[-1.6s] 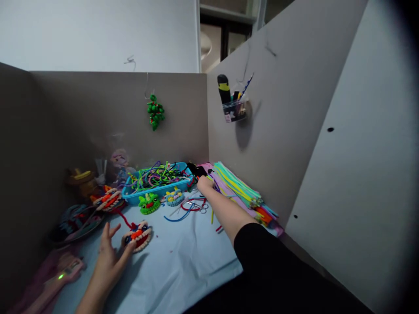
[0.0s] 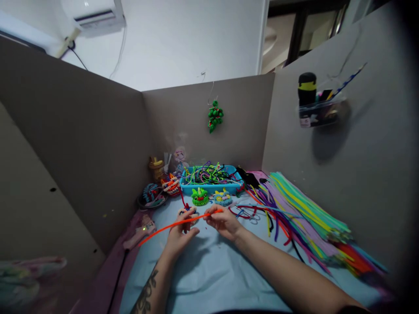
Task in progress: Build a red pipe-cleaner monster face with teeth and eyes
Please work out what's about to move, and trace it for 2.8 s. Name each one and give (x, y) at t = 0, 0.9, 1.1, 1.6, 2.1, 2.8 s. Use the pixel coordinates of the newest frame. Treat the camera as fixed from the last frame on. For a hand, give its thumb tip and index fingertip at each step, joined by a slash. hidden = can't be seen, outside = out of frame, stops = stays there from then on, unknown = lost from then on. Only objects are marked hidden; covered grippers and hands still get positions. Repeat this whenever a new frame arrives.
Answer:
orange pipe cleaner: (180, 222) (173, 222) (175, 226) (178, 225) (177, 229) (179, 233)
thin wooden stick: (225, 210) (225, 210) (225, 210) (226, 208) (220, 201) (206, 212)
left hand: (194, 224)/(193, 212) (209, 217)/(212, 214) (203, 214)/(206, 214) (207, 219)/(210, 219) (203, 214)/(207, 211) (207, 215)/(208, 220)
right hand: (211, 218)/(211, 214) (213, 214)/(210, 217) (232, 199)/(229, 200) (235, 203)/(234, 203) (228, 203)/(224, 200) (214, 215)/(210, 213)

